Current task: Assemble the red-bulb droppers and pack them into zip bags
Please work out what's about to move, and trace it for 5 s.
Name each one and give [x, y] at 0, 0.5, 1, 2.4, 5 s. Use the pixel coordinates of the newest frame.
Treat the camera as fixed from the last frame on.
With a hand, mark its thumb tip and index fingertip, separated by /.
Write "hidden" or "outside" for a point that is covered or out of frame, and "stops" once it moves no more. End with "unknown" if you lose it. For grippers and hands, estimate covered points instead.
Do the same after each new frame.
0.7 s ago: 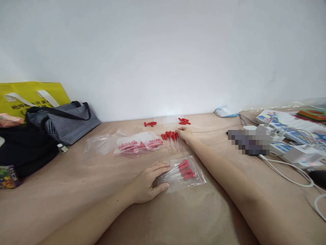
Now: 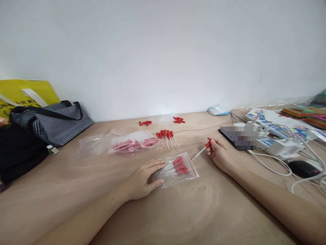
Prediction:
clear zip bag of red-bulb droppers: [176, 170] [176, 170] [177, 169] [175, 172] [190, 141]
red-bulb dropper: [202, 150] [196, 154] [193, 156] hidden hidden
right hand: [211, 139]/[209, 140] [206, 143]/[204, 144] [203, 147]/[202, 148] [187, 160]/[185, 158] unknown

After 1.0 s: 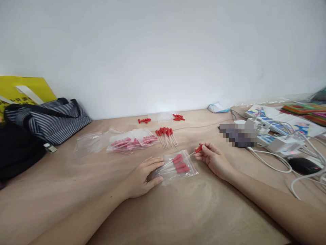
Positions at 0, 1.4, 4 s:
clear zip bag of red-bulb droppers: [176, 167] [173, 170] [189, 139]
right hand: [202, 145]/[201, 146] [186, 158]/[184, 156] unknown

